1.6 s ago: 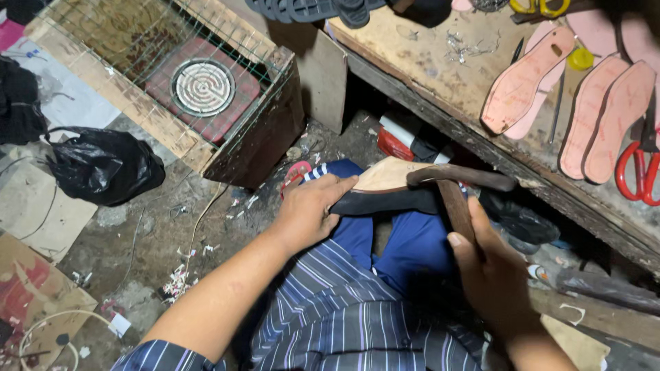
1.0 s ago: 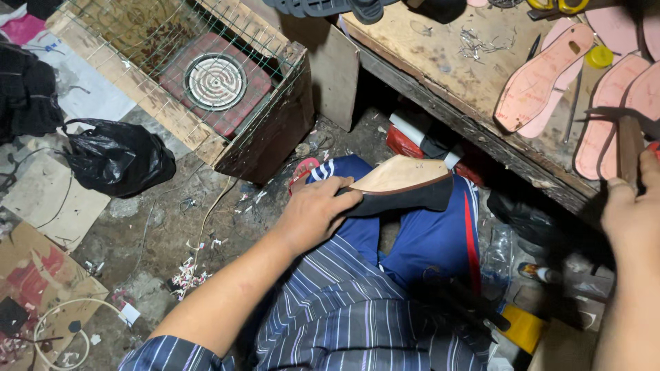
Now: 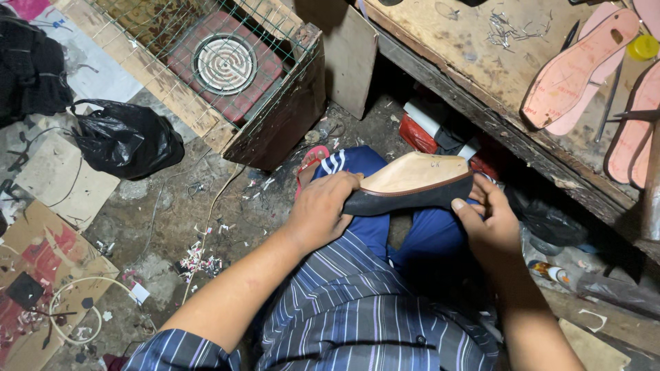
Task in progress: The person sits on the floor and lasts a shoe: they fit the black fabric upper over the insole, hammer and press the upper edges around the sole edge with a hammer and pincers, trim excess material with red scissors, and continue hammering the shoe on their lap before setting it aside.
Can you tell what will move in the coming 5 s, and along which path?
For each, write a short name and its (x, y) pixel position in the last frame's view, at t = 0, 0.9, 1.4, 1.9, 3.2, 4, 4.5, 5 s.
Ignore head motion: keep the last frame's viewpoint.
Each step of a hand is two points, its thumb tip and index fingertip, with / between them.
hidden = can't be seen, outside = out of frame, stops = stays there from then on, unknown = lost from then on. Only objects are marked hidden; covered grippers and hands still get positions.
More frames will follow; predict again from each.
black shoe on a wooden last: (410, 184) (439, 170) (430, 175) (432, 180) (362, 224) (356, 232) (363, 227) (359, 244)
metal pincers with grey handles: hidden hidden hidden hidden hidden (497, 292) (390, 303) (402, 323)
left hand: (350, 208)/(357, 184) (446, 304)/(425, 222) (429, 275)/(378, 210) (424, 274)/(376, 209) (329, 146)/(368, 160) (352, 155)/(359, 173) (373, 172)/(377, 186) (378, 193)/(381, 210)
right hand: (458, 204)/(473, 173) (465, 242)/(455, 198) (425, 257)/(422, 208) (419, 269)/(423, 209) (382, 277)/(389, 226) (472, 299)/(488, 273) (393, 275)/(353, 270) (411, 277)/(360, 281)

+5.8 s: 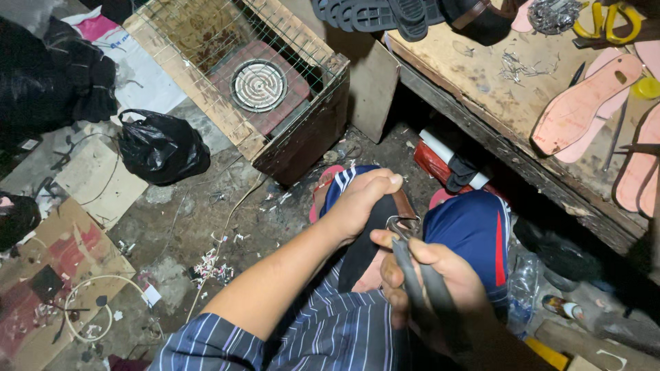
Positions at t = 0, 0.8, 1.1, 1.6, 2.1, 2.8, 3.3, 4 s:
black shoe on a wooden last: (373, 237) (386, 247) (372, 238) (350, 223) (365, 221) (383, 211) (350, 218) (178, 177)
metal pincers with grey handles: (415, 273) (430, 267) (418, 256) (528, 156) (494, 141) (435, 212) (397, 226) (484, 262)
left hand: (395, 181)/(395, 197) (411, 190)/(404, 207) (388, 170)/(391, 185) (351, 174)/(344, 159) (376, 178)/(371, 155) (371, 170)/(382, 154) (331, 220)/(349, 200) (203, 169)/(169, 173)
right hand: (414, 244)/(382, 244) (423, 275)/(412, 280) (403, 256)/(400, 270) (508, 141)/(508, 154) (477, 131)/(476, 123) (415, 199)/(416, 191) (380, 216)/(384, 207) (469, 260)/(476, 235)

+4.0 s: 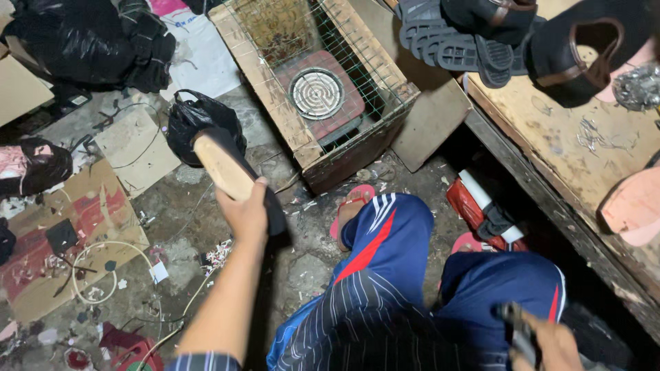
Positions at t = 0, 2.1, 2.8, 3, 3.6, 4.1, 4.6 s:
black shoe on a wooden last: (235, 177) (273, 177) (430, 247) (428, 246) (427, 241) (438, 291) (419, 211)
left hand: (262, 175)/(227, 171) (284, 177)/(283, 166) (439, 290)/(406, 221) (440, 287)/(416, 217) (442, 282)/(424, 214) (428, 261)/(452, 253) (426, 230)/(413, 164)

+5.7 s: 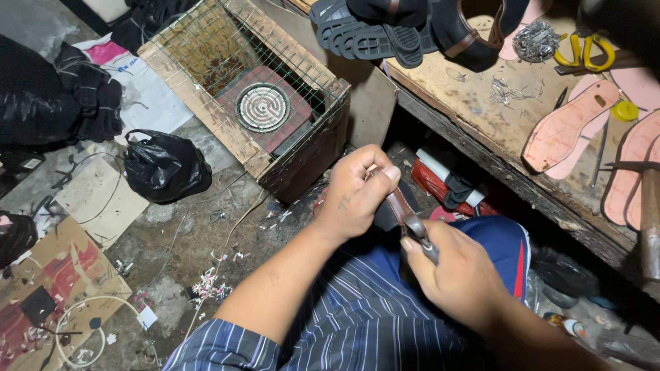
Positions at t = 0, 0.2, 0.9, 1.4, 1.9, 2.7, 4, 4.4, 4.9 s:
black shoe on a wooden last: (390, 206) (381, 195) (371, 191) (354, 194) (366, 203) (438, 227) (429, 223) (423, 224) (421, 225)
metal pincers with grey handles: (425, 242) (418, 226) (403, 220) (383, 219) (398, 237) (457, 262) (448, 241) (439, 243) (427, 246)
left hand: (392, 173)/(388, 180) (382, 157)/(378, 168) (369, 158)/(374, 154) (360, 198)/(366, 165) (369, 212)/(370, 180) (429, 239)/(433, 206) (427, 228)/(436, 204) (417, 228)/(427, 210) (408, 231)/(416, 214)
right hand: (407, 243)/(416, 229) (401, 227)/(410, 208) (393, 228)/(417, 228) (379, 231)/(402, 227) (388, 252)/(389, 218) (444, 273)/(456, 239) (434, 255)/(448, 247) (422, 256)/(437, 246) (416, 251)/(437, 249)

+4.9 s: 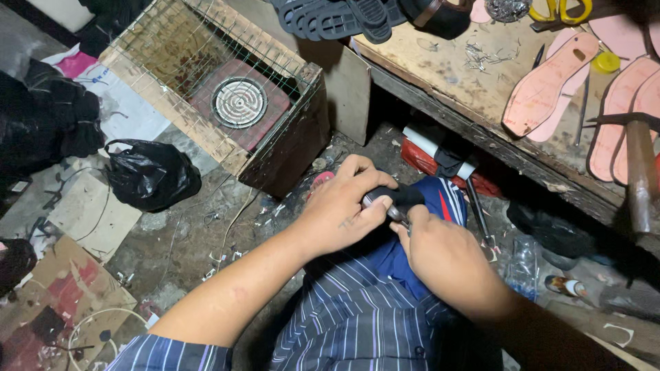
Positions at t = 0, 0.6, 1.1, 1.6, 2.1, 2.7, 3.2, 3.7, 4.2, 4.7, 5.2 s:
black shoe on a wooden last: (394, 200) (390, 196) (385, 189) (386, 196) (422, 210) (428, 203) (424, 203) (416, 202) (425, 207) (388, 225) (432, 246)
wooden-handled hammer: (640, 160) (640, 160) (640, 160) (640, 160) (640, 160) (608, 159) (434, 213) (462, 227) (589, 135) (648, 149) (648, 149)
metal pincers with grey handles: (404, 222) (400, 218) (389, 214) (408, 234) (466, 287) (466, 287) (466, 287) (466, 287) (466, 287) (462, 289) (511, 246)
left hand: (381, 208)/(389, 190) (374, 204)/(377, 185) (368, 197)/(366, 176) (350, 191)/(353, 180) (378, 208)/(383, 196) (392, 197)/(391, 182) (391, 223)/(386, 179) (389, 224)/(384, 181) (387, 229)/(383, 184) (380, 184)/(389, 151) (465, 233)/(476, 189)
right hand: (396, 228)/(419, 224) (383, 229)/(398, 228) (377, 221)/(395, 213) (403, 252)/(415, 235) (543, 204)/(562, 194) (562, 191)/(559, 185) (446, 248)/(450, 240) (436, 247)/(444, 221) (573, 172)/(602, 150) (454, 291)/(466, 260) (502, 260)/(506, 231)

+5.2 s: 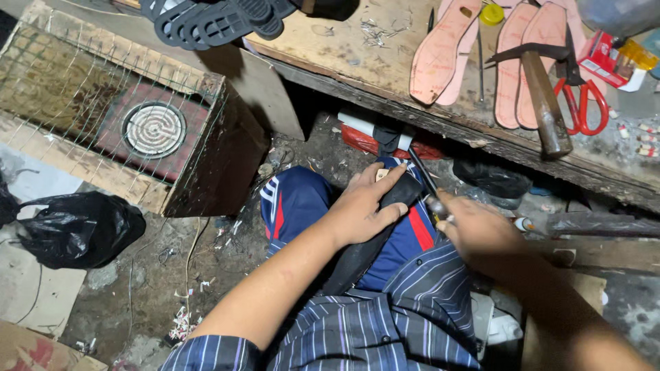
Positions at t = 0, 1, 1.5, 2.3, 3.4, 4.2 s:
black shoe on a wooden last: (373, 232) (383, 219) (385, 201) (387, 208) (383, 209) (362, 203)
wooden-handled hammer: (539, 91) (539, 91) (539, 91) (539, 91) (539, 91) (510, 194)
metal pincers with grey handles: (443, 212) (429, 206) (428, 209) (428, 210) (420, 270) (431, 273)
left hand: (400, 211)/(400, 165) (409, 198)/(412, 168) (406, 204)/(412, 178) (409, 202)/(412, 182) (394, 234)/(394, 175) (380, 225)/(399, 177)
right hand: (441, 227)/(439, 197) (434, 219)/(434, 208) (424, 223)/(429, 216) (424, 226)/(430, 215) (413, 270)/(420, 249) (503, 204)/(491, 182)

